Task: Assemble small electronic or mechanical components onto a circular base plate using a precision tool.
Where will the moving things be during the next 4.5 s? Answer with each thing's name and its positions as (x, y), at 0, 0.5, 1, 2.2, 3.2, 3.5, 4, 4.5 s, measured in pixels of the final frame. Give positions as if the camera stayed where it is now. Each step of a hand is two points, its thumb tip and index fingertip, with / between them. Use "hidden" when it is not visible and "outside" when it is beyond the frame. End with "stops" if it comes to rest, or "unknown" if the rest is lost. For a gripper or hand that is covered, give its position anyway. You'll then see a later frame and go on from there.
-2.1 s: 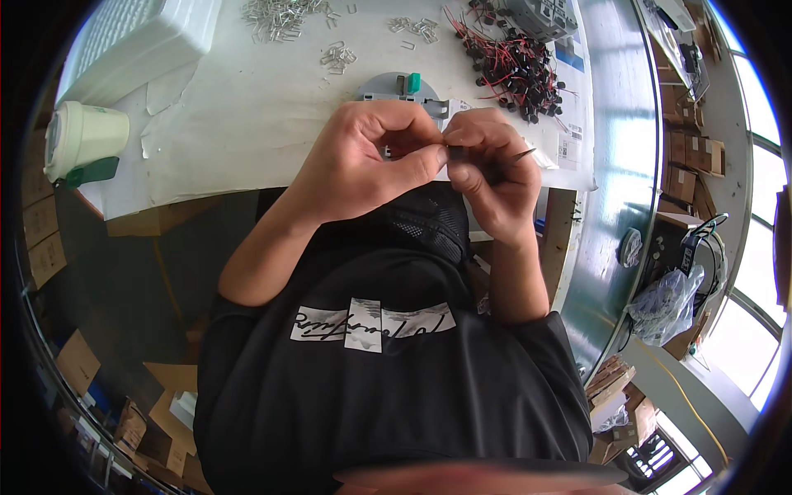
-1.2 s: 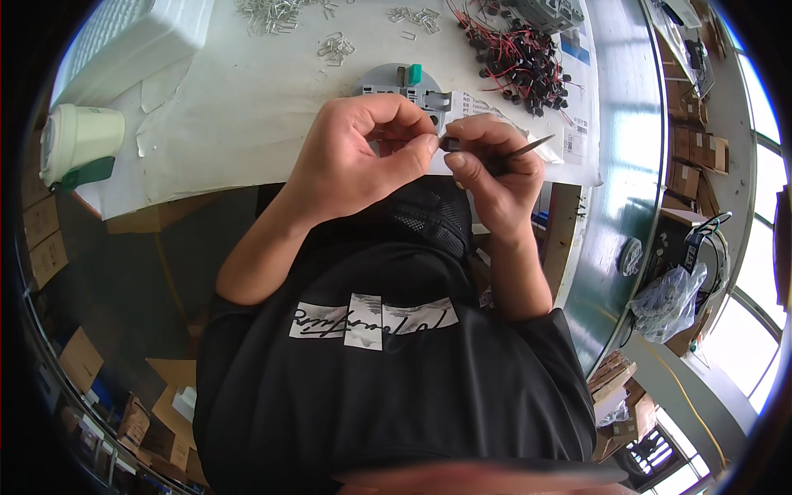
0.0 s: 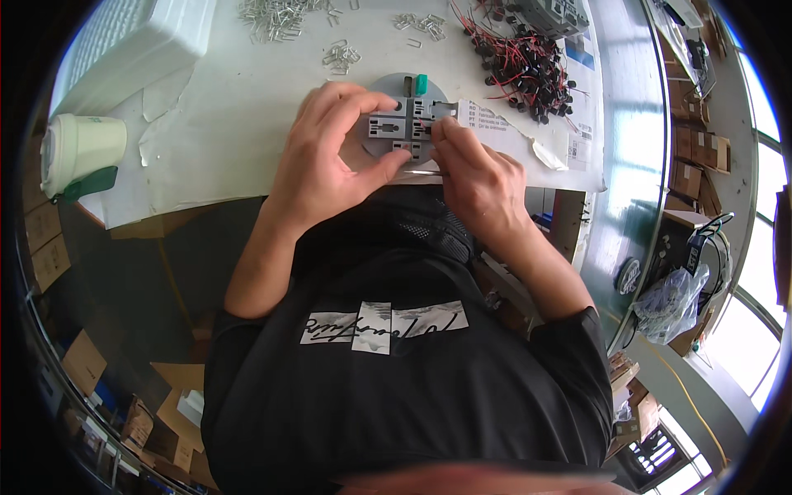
round gray base plate: (402, 120) (436, 113) (426, 122) (413, 120) (411, 121) (473, 123) (720, 208) (638, 164)
metal tweezers: (428, 172) hidden hidden (402, 128) (401, 123) (411, 130) (474, 174) (669, 180)
small green plastic piece: (422, 84) hidden hidden hidden hidden hidden (414, 90) (352, 103)
left hand: (397, 153)/(393, 100) (421, 150)/(448, 51) (395, 169)/(394, 70) (405, 172)/(400, 74) (403, 172)/(400, 73) (362, 148)/(370, 85) (389, 76)/(392, 65) (355, 106)/(352, 92)
right hand: (441, 160)/(433, 138) (538, 127)/(506, 134) (433, 128)/(459, 143) (411, 129)/(439, 143) (420, 134)/(432, 138) (405, 167)/(429, 144) (495, 112)/(529, 92) (653, 166)/(659, 175)

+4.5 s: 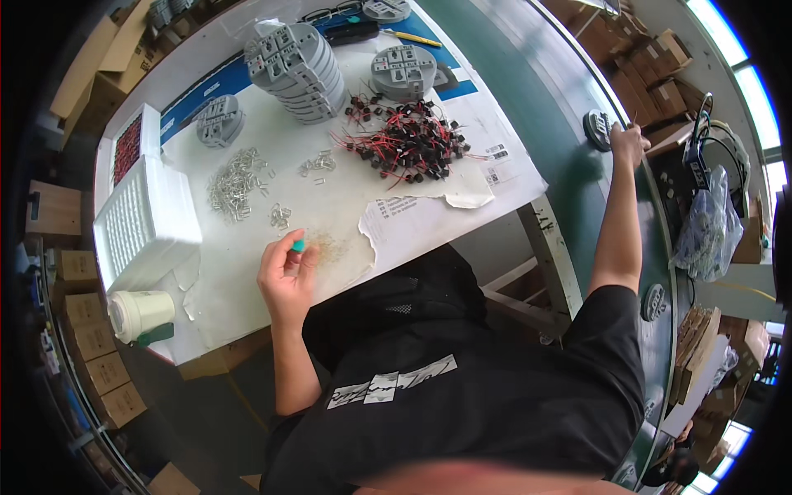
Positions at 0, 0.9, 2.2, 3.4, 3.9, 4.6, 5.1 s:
round gray base plate: (599, 130) (627, 256) stops
round gray base plate: (403, 68) (337, 239) (337, 230) (324, 236) (324, 236) (338, 228) (336, 228)
metal tweezers: (635, 121) (381, 228) (452, 109) (407, 195) (404, 201) (370, 233) (375, 219)
small green plastic piece: (298, 245) (311, 216) (308, 212) (298, 210) (308, 210) (319, 210) (317, 209)
black buzzer with wires: hidden hidden hidden (349, 193) (353, 217) (363, 219) (363, 220)
left hand: (306, 243)/(301, 234) (355, 264)/(321, 211) (364, 250)/(320, 206) (285, 207)/(305, 189) (344, 239)/(339, 229) (347, 242)/(331, 220) (358, 248)/(329, 208)
right hand: (613, 120)/(624, 124) (395, 215)/(383, 211) (420, 134)/(412, 108) (345, 212)/(336, 190) (353, 232)/(344, 216) (378, 222)/(367, 218) (376, 218)/(364, 213)

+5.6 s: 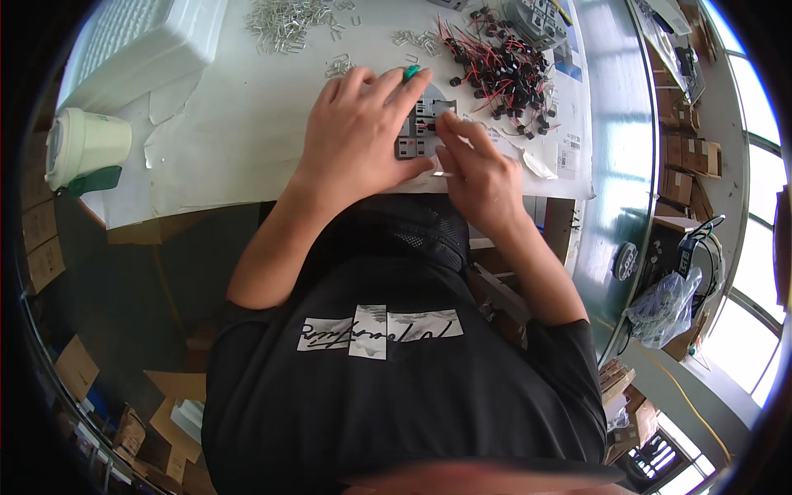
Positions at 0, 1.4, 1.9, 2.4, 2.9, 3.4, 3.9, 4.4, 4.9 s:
round gray base plate: (416, 121) (412, 124) (410, 122) (410, 127) (430, 125) (422, 135) stops
metal tweezers: (443, 174) (447, 45) (436, 124) (466, 109) (513, 98) (427, 137) (418, 138) stops
small green plastic piece: (412, 72) (392, 109) (386, 107) (408, 91) hidden hidden hidden hidden hidden
left hand: (421, 151)/(427, 79) (392, 118)/(388, 97) (389, 117)/(384, 98) (411, 108)/(404, 82) (431, 175)/(458, 80) (417, 186)/(397, 102) stops
right hand: (449, 149)/(438, 129) (429, 87)/(442, 70) (445, 118)/(438, 90) (470, 111)/(469, 105) (524, 109)/(482, 115) (447, 145)/(475, 158) (438, 146)/(469, 159) stops

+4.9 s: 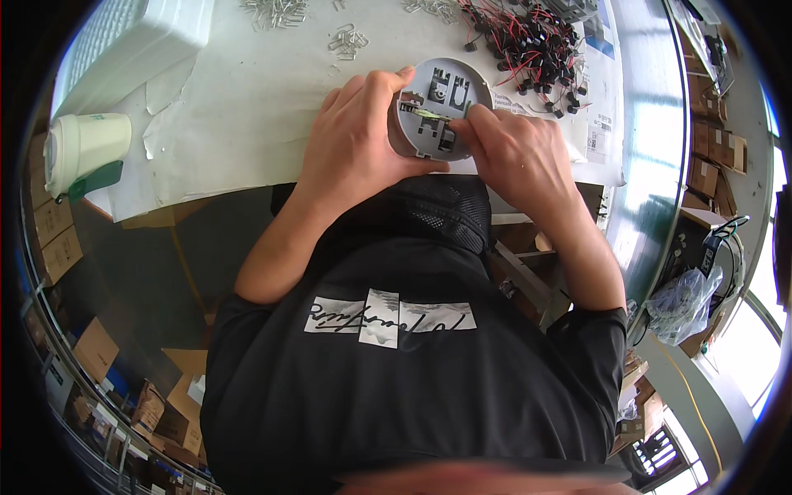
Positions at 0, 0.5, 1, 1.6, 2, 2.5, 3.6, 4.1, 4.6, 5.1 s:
round gray base plate: (444, 109) (445, 109) (443, 109) (440, 109) (440, 108) (445, 111) (676, 182) stops
round gray base plate: outside outside outside outside outside outside outside outside (408, 101) (420, 106)
metal tweezers: (433, 116) (435, 116) (433, 114) (428, 110) (426, 109) (471, 82) hidden outside (473, 30) (551, 113)
small green plastic piece: hidden hidden hidden hidden hidden hidden (371, 91) (381, 78) (391, 64) (422, 42)
right hand: (454, 125)/(486, 137) (458, 124)/(487, 136) (456, 124)/(486, 136) (449, 117)/(493, 131) (450, 121)/(489, 133) (464, 123)/(492, 124) (672, 104)/(676, 106) (591, 2)/outside (467, 56)/(472, 42) (472, 98)/(474, 80)

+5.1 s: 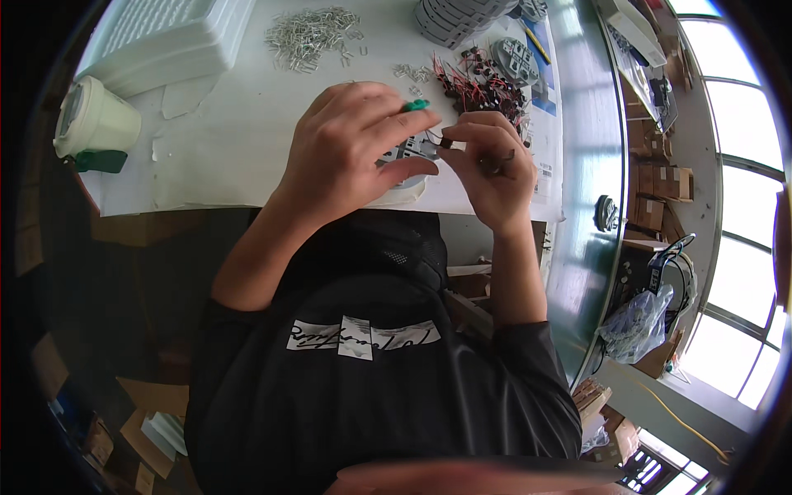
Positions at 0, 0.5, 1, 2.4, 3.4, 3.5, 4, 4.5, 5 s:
metal tweezers: (502, 161) (504, 152) (498, 167) (493, 171) (447, 95) (441, 83) (444, 62) (439, 85) (430, 80)
small green plastic piece: (416, 105) (407, 115) (414, 138) hidden (382, 122) stops
black buzzer with wires: (445, 142) (440, 150) (436, 162) (439, 170) (424, 166) stops
left hand: (421, 161)/(427, 112) (419, 160)/(420, 142) (415, 164)/(415, 154) (404, 174)/(407, 163) (391, 193)/(399, 128) stops
right hand: (444, 152)/(448, 137) (436, 162)/(447, 137) (427, 172)/(435, 154) (433, 179)/(436, 163) (430, 122)/(434, 112) (431, 103)/(437, 94) (428, 91)/(429, 86) (424, 125)/(434, 112) (414, 124)/(428, 112)

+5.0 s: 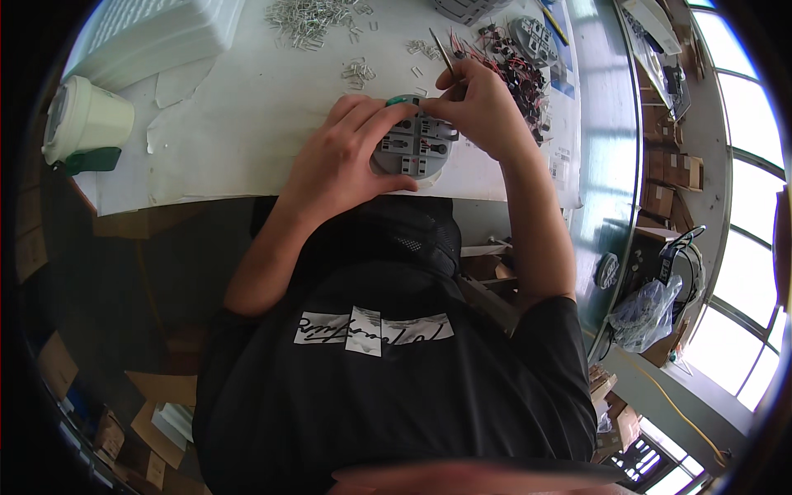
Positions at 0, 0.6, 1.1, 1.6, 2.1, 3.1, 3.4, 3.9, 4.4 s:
round gray base plate: (411, 139) (408, 141) (421, 138) (423, 140) (427, 143) (421, 141) stops
metal tweezers: (444, 57) (428, 137) (420, 171) (420, 164) (534, 153) (406, 147) (409, 151) (409, 146) (404, 141)
small green plastic piece: (396, 100) (392, 101) (412, 103) (412, 112) (380, 110) hidden hidden hidden hidden
left hand: (406, 180)/(411, 109) (406, 178)/(410, 109) (406, 110)/(414, 87) (412, 126)/(424, 87) (416, 187)/(445, 106) (402, 186)/(399, 101) stops
right hand: (428, 104)/(442, 90) (441, 141)/(430, 118) (439, 148)/(439, 131) (439, 148)/(446, 129) (539, 144)/(493, 140) (434, 156)/(453, 165) (429, 158)/(454, 169) (426, 155)/(449, 166) (427, 151)/(454, 160)

